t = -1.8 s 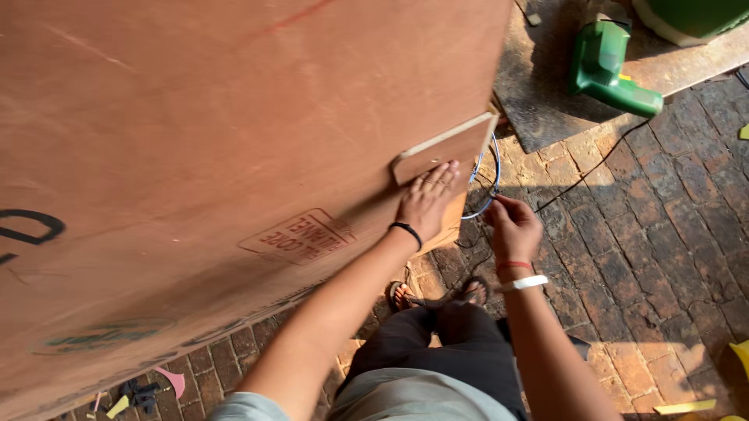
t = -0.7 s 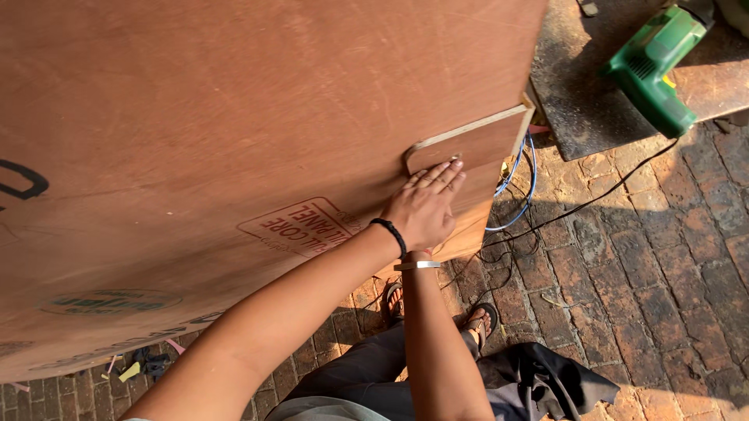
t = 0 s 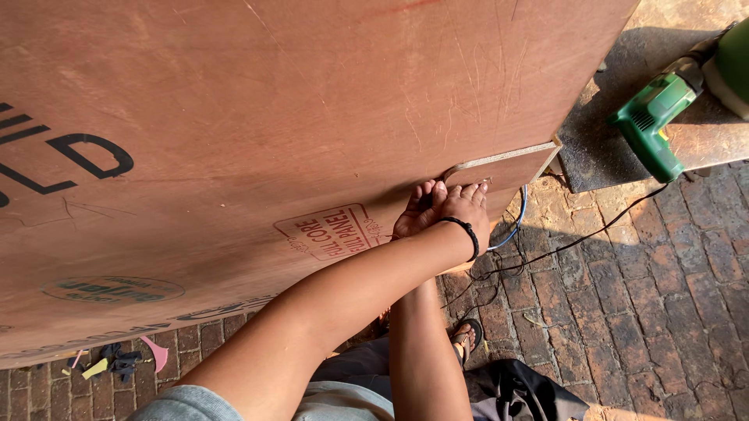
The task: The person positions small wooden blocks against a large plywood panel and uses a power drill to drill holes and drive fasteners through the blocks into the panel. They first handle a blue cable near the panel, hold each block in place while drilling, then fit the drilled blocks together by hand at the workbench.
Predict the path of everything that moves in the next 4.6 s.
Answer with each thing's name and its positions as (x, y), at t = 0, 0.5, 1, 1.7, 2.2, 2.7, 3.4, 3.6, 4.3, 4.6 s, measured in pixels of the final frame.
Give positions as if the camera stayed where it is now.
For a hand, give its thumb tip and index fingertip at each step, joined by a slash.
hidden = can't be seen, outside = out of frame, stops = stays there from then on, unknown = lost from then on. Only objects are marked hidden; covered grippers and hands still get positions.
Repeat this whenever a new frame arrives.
L-shaped plywood block: (503, 173) (500, 174) (480, 161) (476, 160) (488, 158) (480, 159) (459, 150) (459, 150) hidden hidden
small dark nail: hidden hidden (543, 115) (534, 130) (508, 176) (490, 199) (492, 184) (437, 221) outside outside
left hand: (477, 221)/(479, 192) (477, 235)/(483, 191) (530, 210)/(478, 167) (518, 165)/(482, 156) (514, 172)/(498, 178) (507, 175)/(493, 178) (484, 189)/(462, 170) (421, 238)/(407, 225) outside outside
right hand: (451, 175)/(447, 170) (511, 278)/(506, 269) (554, 114)/(551, 109) (545, 133)/(539, 131) (506, 154)/(500, 153) (496, 188)/(487, 188) (506, 185)/(499, 182) (450, 219)/(444, 218) outside outside

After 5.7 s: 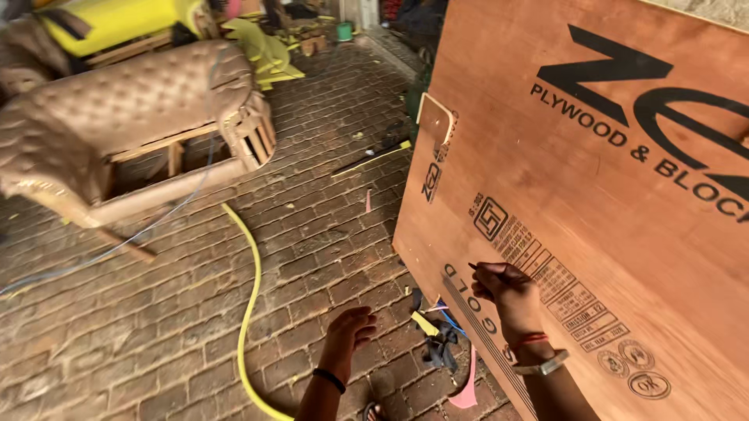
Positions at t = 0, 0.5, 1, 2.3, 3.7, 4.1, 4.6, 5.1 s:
small dark nail: (473, 267) (442, 174) (431, 117) hidden hidden (418, 125) (427, 131) (457, 167)
left hand: (362, 314)/(369, 309) (361, 195)/(365, 197) (417, 135)/(420, 131) (425, 146)/(435, 144) (420, 159)/(434, 158) (416, 147)/(425, 144) (428, 169)/(428, 174) (433, 160)/(431, 166)
right hand: (483, 270)/(479, 266) (446, 177)/(446, 175) (431, 120)/(434, 120) (421, 112)/(421, 115) (414, 138)/(417, 139) (414, 127)/(416, 128) (426, 135)/(427, 135) (456, 170)/(458, 170)

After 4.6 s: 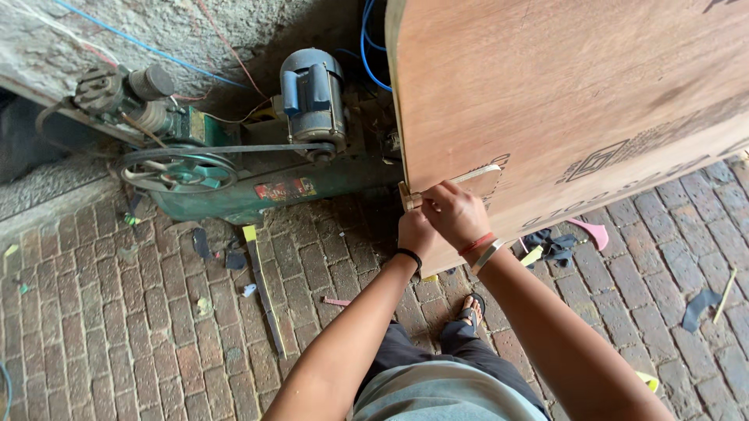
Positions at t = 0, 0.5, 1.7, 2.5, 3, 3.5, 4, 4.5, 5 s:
small dark nail: (419, 196) (489, 169) (448, 206) (429, 228) (415, 244) (409, 224) (410, 222) (429, 260) (415, 243)
left hand: (435, 210)/(437, 212) (429, 199)/(426, 204) (411, 202)/(413, 207) (427, 206)/(431, 213) (411, 246)/(417, 249) (412, 223)/(413, 220) (417, 216)/(417, 212) (427, 264)/(428, 260) (410, 247)/(416, 249)
right hand: (428, 200)/(429, 198) (495, 170)/(497, 169) (450, 206)/(450, 205) (395, 233)/(394, 234) (420, 249)/(419, 246) (431, 242)/(440, 230) (429, 222)/(454, 200) (442, 228)/(458, 208) (481, 238)/(482, 222)

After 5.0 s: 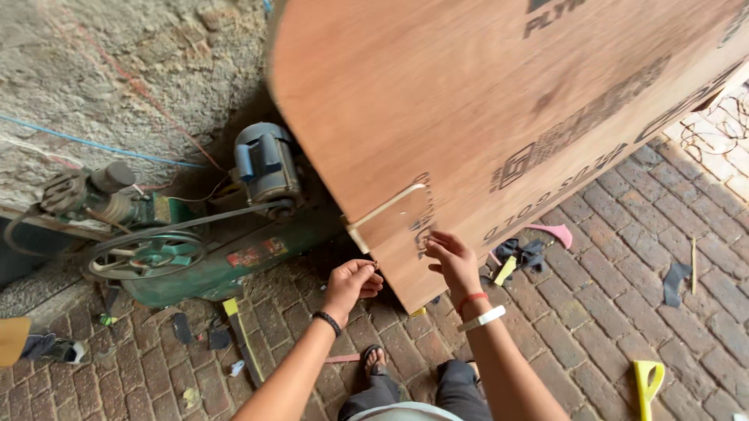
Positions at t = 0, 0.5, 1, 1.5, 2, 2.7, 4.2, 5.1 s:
small dark nail: (376, 264) (553, 189) outside outside outside outside hidden hidden
left hand: (371, 268)/(379, 270) (567, 200)/(566, 202) outside outside outside outside outside outside
right hand: (431, 244)/(431, 232) (644, 228)/(634, 218) outside outside outside outside outside outside

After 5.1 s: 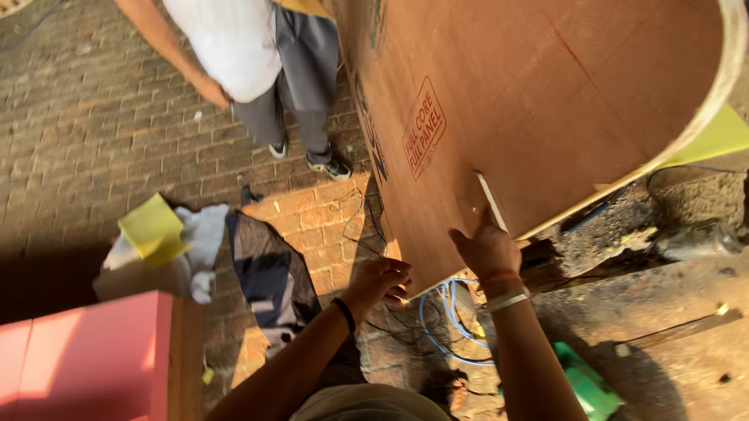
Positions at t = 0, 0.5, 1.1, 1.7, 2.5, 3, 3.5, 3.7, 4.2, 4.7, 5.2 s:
green power drill: (588, 386) (588, 386) (588, 386) (588, 386) (588, 386) (588, 386) (587, 407) (585, 406) outside outside outside
left hand: (403, 273)/(408, 269) (399, 264)/(404, 266) (485, 249)/(487, 234) (466, 283)/(470, 278) (466, 305)/(471, 301) (466, 308)/(471, 304) (458, 303)/(461, 298) (455, 304)/(458, 298) (456, 312)/(460, 309) (618, 402)/outside (572, 379)/(564, 387)
right hand: (448, 234)/(479, 208) (431, 313)/(454, 300) (510, 403)/(533, 398) (520, 402)/(542, 406) (519, 401)/(541, 411) (518, 400)/(541, 410) (513, 379)/(540, 402) (521, 369)/(549, 390) (517, 420)/outside outside outside

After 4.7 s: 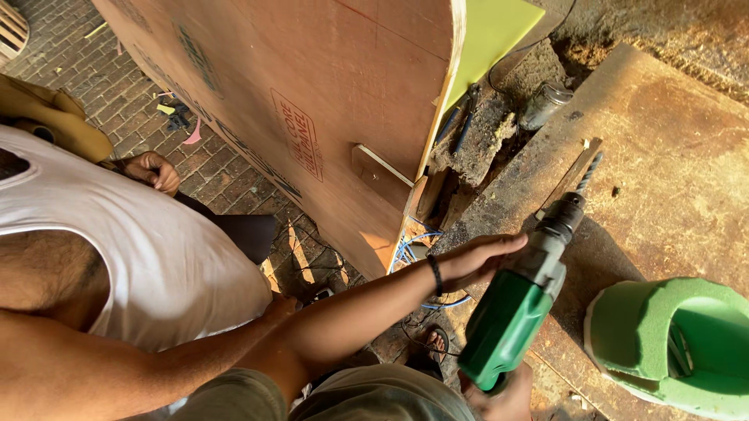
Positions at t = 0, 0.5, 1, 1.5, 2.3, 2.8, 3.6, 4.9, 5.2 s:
green power drill: (515, 306) (476, 309) (453, 310) (501, 292) (515, 283) (521, 278) (510, 279) stops
L-shaped plywood block: (384, 175) (384, 175) (384, 175) (384, 175) (382, 183) (388, 175) (384, 191) (385, 179) (388, 176)
left hand: (527, 239)/(537, 260) (487, 243)/(489, 254) (443, 233)/(445, 243) (365, 179)/(367, 189) (367, 157)/(368, 172) (369, 152)/(366, 163) (361, 174)/(361, 177) (351, 207)/(350, 208) (351, 206)/(352, 206)
right hand: (463, 379)/(472, 354) (480, 360)/(494, 332) (479, 344)/(479, 326) (498, 335)/(517, 318) (489, 337)/(518, 308) (502, 335)/(524, 319) (425, 254)/(454, 225) (394, 226)/(415, 195) (394, 225)/(417, 197)

